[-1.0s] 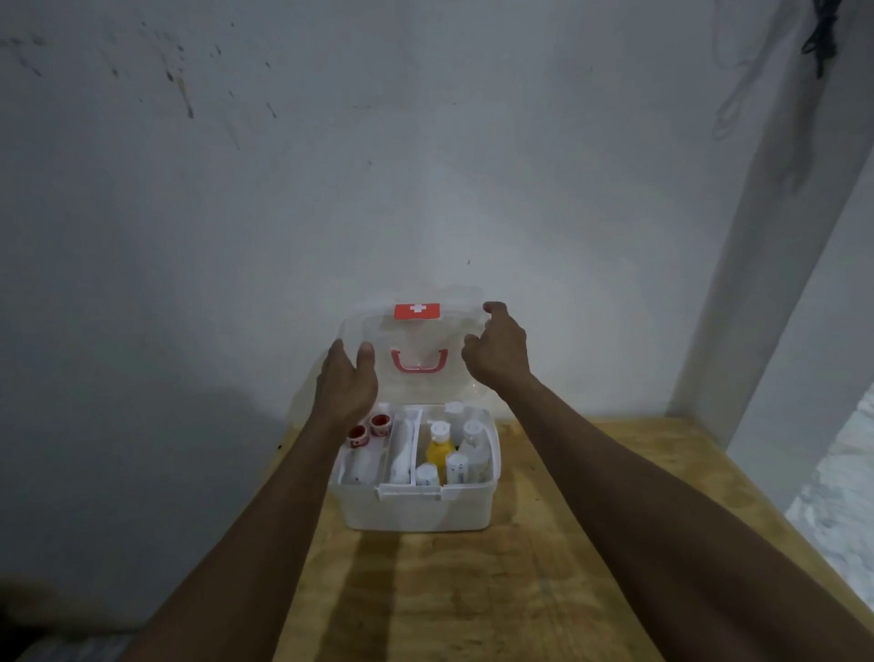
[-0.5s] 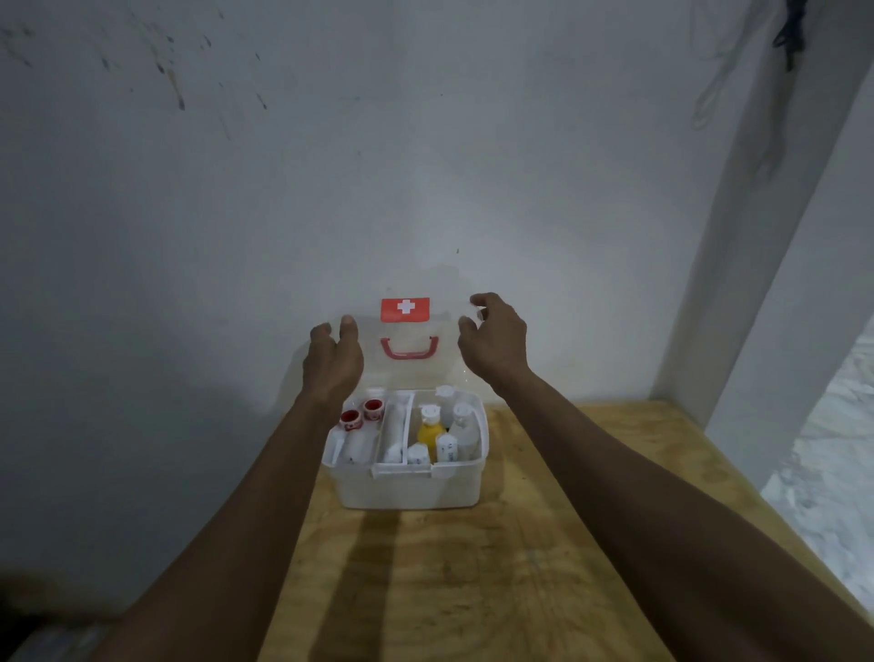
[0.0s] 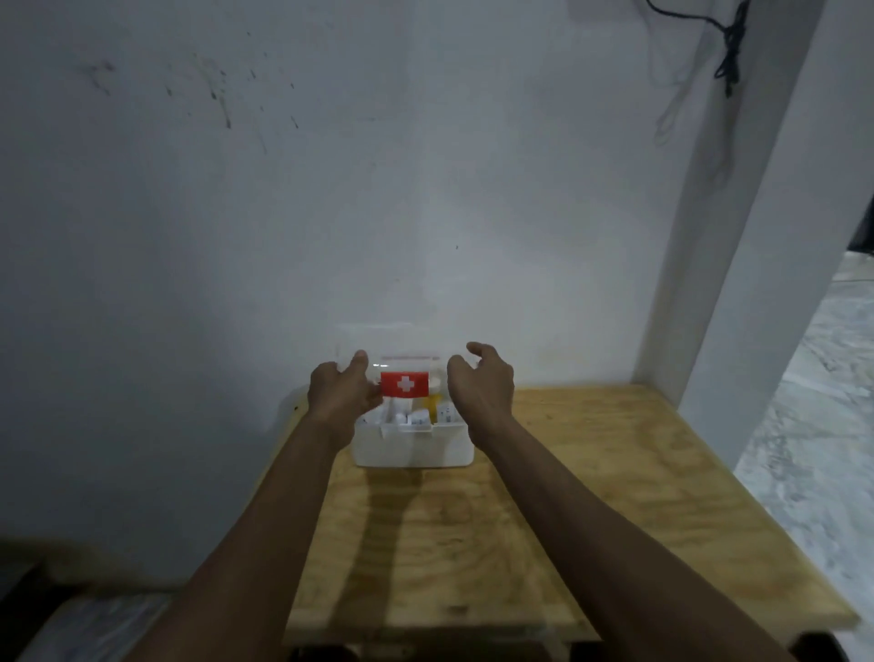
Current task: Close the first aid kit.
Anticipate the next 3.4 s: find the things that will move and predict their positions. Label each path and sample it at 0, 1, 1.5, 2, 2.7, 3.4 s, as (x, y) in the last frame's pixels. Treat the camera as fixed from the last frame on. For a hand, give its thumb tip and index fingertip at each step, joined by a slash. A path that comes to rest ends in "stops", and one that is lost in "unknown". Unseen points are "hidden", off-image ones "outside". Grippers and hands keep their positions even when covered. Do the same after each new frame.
clear first aid kit lid with red latch and handle: (406, 366) (406, 389) (408, 389) (407, 395) (411, 393) (423, 365)
left hand: (365, 354)/(361, 370) (375, 393)/(345, 397) (381, 393)/(357, 401) (389, 404)/(352, 380) (408, 417)/(371, 382) (413, 384)/(384, 355)
right hand: (458, 360)/(470, 341) (439, 398)/(464, 375) (442, 393)/(462, 373) (419, 417)/(447, 381) (423, 423)/(446, 381) (430, 386)/(454, 353)

